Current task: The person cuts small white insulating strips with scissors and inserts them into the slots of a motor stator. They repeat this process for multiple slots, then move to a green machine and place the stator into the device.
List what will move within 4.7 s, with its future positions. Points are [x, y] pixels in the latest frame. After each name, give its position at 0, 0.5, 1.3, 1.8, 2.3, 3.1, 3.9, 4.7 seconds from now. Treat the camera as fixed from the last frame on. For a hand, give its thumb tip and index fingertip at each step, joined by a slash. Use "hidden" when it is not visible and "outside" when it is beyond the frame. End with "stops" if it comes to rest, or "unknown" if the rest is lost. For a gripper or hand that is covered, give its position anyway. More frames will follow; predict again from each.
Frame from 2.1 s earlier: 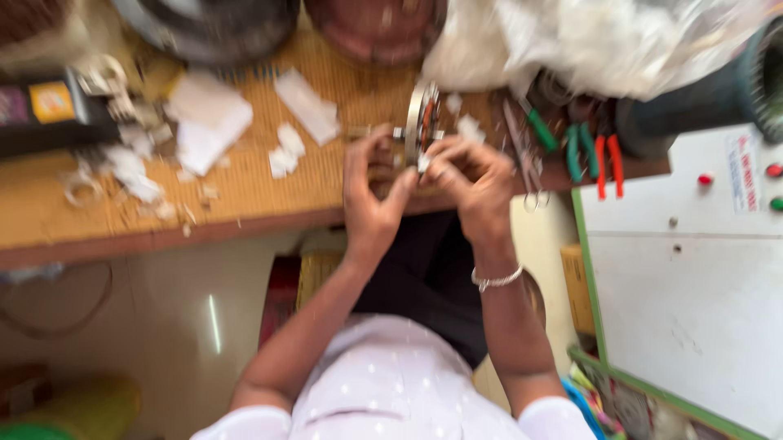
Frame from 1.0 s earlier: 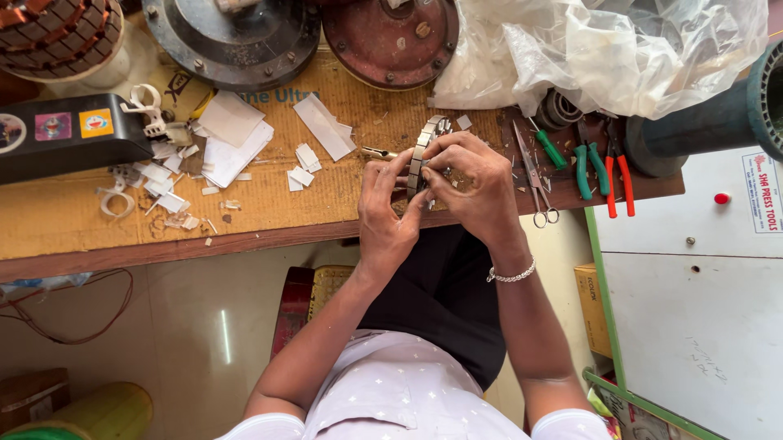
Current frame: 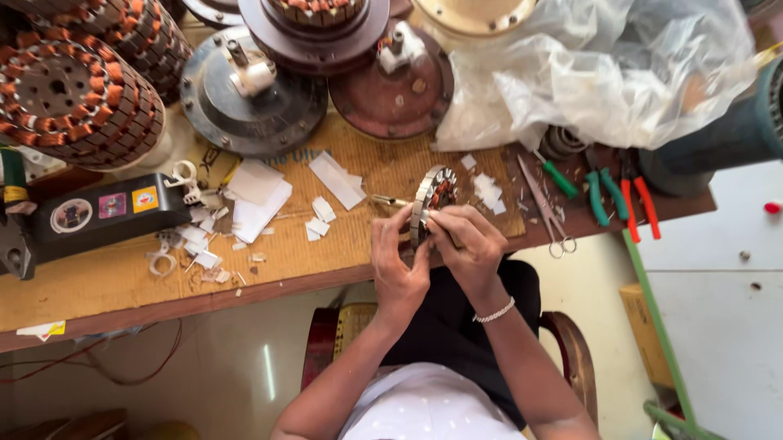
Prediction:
metal scissors: [546, 210] [546, 210] [546, 210] [549, 209] [539, 234] [519, 313] [517, 313] [509, 314]
small white insulating strip: [323, 209] [323, 209] [320, 203] [298, 272] [455, 337] [513, 279] [513, 285] [501, 289]
left hand: [428, 242]/[412, 206] [433, 238]/[404, 201] [323, 206]/[308, 200] [297, 271]/[287, 260] [451, 334]/[445, 330] [509, 276]/[511, 271] [510, 281]/[511, 280] [501, 279]/[500, 285]
right hand: [429, 221]/[435, 211] [462, 238]/[467, 239] [472, 266]/[475, 261] [568, 240]/[579, 233] [542, 271]/[555, 235] [502, 373]/[487, 338] [500, 380]/[483, 338] [490, 374]/[488, 352]

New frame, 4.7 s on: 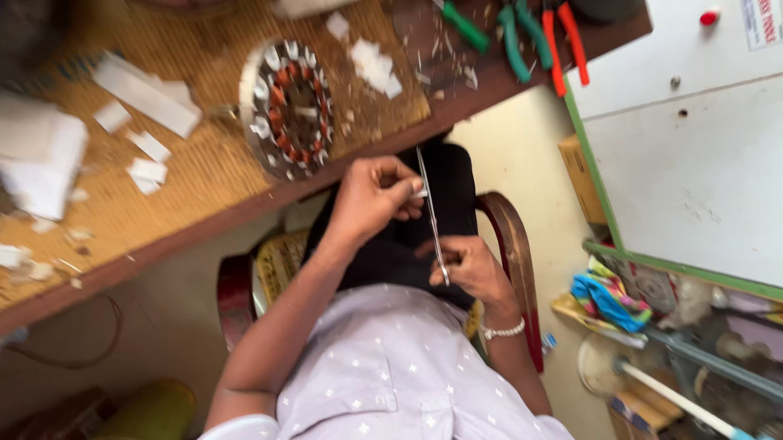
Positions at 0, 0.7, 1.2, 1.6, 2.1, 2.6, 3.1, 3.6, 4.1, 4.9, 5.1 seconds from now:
metal scissors: [432, 218] [449, 47] stops
small white insulating strip: [420, 192] [396, 240] [399, 217] [395, 232] [372, 237] [381, 242] [315, 166] [273, 120] [276, 103] [294, 110] [294, 106]
left hand: [417, 180]/[418, 186] [389, 242]/[387, 238] [391, 222]/[389, 226] [387, 242]/[385, 228] [367, 250]/[348, 254] [380, 255]/[367, 255] [304, 182]/[261, 158] [290, 160]/[255, 108] [299, 150]/[254, 91] [308, 155]/[252, 85] [305, 154]/[250, 84]
right hand: [427, 278]/[423, 256] [469, 93]/[477, 67] [412, 217]/[405, 204] [403, 221]/[405, 218] [382, 234]/[380, 222] [386, 249]/[387, 238] [324, 176]/[330, 168] [281, 129]/[285, 123] [280, 106]/[284, 103] [285, 108]/[293, 86] [298, 108]/[304, 90]

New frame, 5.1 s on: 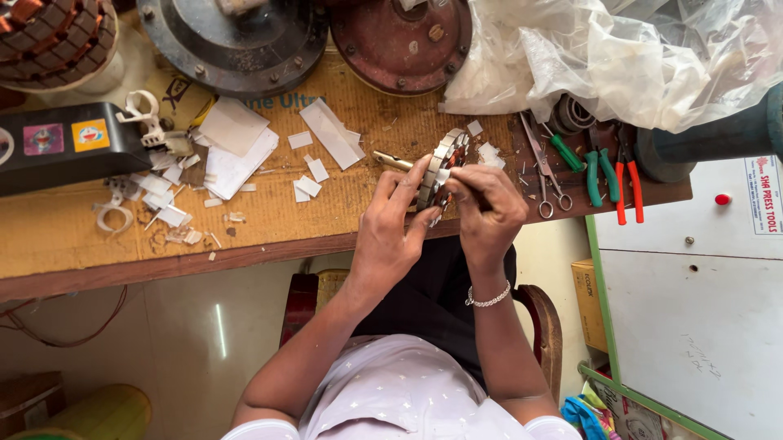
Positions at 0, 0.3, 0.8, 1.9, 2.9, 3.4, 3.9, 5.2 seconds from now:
metal scissors: [542, 166] [542, 166] [542, 166] [542, 166] [542, 166] [542, 166] [542, 166] [484, 278]
small white insulating strip: [308, 186] [308, 186] [308, 186] [308, 186] hidden hidden [366, 260] [485, 245]
left hand: [435, 212]/[427, 153] [432, 214]/[425, 155] [443, 205]/[426, 165] [448, 200]/[420, 159] [380, 170]/[358, 148] [304, 189]/[296, 172] [363, 267]/[364, 255] [482, 241]/[481, 239]
right hand: [445, 178]/[456, 167] [441, 178]/[447, 168] [459, 178]/[466, 170] [450, 191]/[455, 176] [479, 181]/[478, 162] [578, 223]/[568, 213] [550, 209]/[576, 186] [475, 342]/[455, 299]

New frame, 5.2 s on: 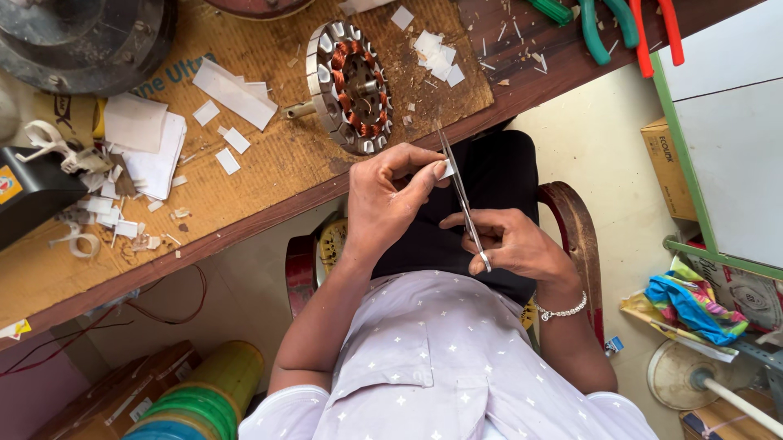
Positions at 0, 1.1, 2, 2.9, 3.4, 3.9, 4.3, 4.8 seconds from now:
metal scissors: [464, 203] [479, 202] [508, 115] [514, 41] stops
small white insulating strip: [445, 169] [463, 168] [448, 175] [477, 201] [435, 222] [462, 217] [462, 219] [476, 215]
left hand: [439, 165]/[442, 162] [458, 165]/[462, 159] [441, 174]/[445, 170] [468, 202]/[473, 199] [442, 231]/[424, 230] [459, 217]/[448, 221] [314, 107]/[256, 75] [360, 91]/[318, 71]
right hand: [466, 274]/[448, 229] [478, 273]/[464, 227] [525, 168]/[549, 130] [482, 198]/[484, 192] [445, 226]/[445, 214] [462, 221]/[464, 219] [467, 221]/[468, 220] [479, 219]/[479, 218]

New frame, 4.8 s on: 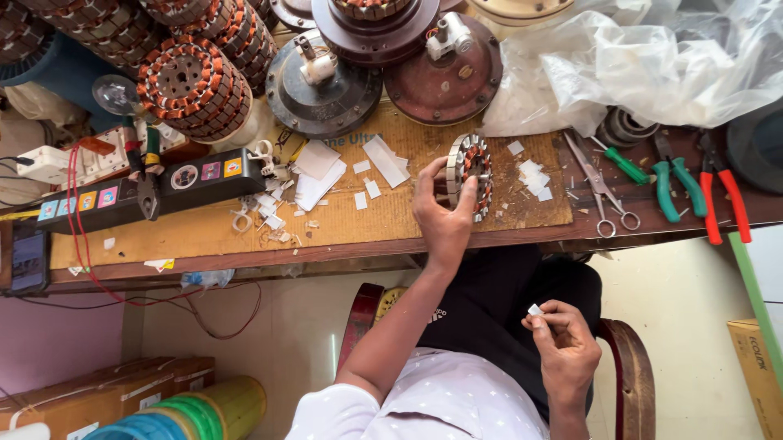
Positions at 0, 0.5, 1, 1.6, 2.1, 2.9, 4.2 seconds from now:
motor stator with copper coils and shaft: [469, 178] [460, 199] [469, 191] stops
small white insulating strip: [535, 310] [533, 305] [523, 299] [555, 244] [458, 203] [449, 198] hidden
left hand: [473, 181]/[449, 161] [450, 184]/[440, 180] [476, 191]/[447, 166] [462, 211]/[450, 164] [448, 232]/[443, 179] [459, 229]/[450, 185] [459, 187]/[441, 174]
right hand: [535, 319]/[536, 317] [536, 313]/[536, 311] [525, 304]/[526, 303] [554, 246]/[560, 249] [462, 207]/[470, 202] [449, 200]/[455, 198] [527, 236]/[529, 236]

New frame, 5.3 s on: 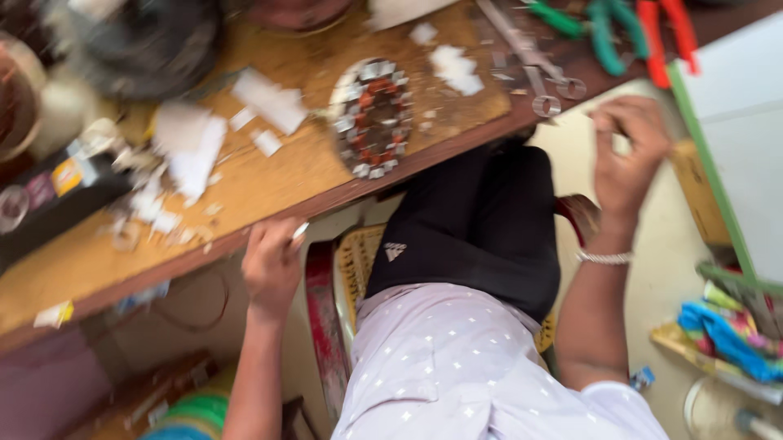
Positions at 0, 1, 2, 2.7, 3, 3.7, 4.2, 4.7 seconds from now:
metal scissors: [530, 57] [599, 183] [610, 142] [658, 157] [663, 153] [545, 198] [512, 204] [509, 201]
small white insulating strip: [300, 230] [507, 257] [489, 213] [490, 211] [494, 215] [526, 159] [510, 162] [505, 160]
left hand: [302, 233]/[296, 229] [503, 256]/[503, 255] [485, 212]/[488, 212] [489, 209]/[491, 208] [488, 216]/[491, 214] [517, 159]/[519, 147] [505, 155]/[505, 152] [500, 155]/[500, 153]
right hand: [595, 110]/[596, 113] [545, 190]/[547, 170] [566, 165]/[567, 164] [602, 174]/[612, 158] [601, 166]/[604, 159] [515, 244]/[505, 217] [507, 272]/[488, 237] [501, 269]/[491, 236]

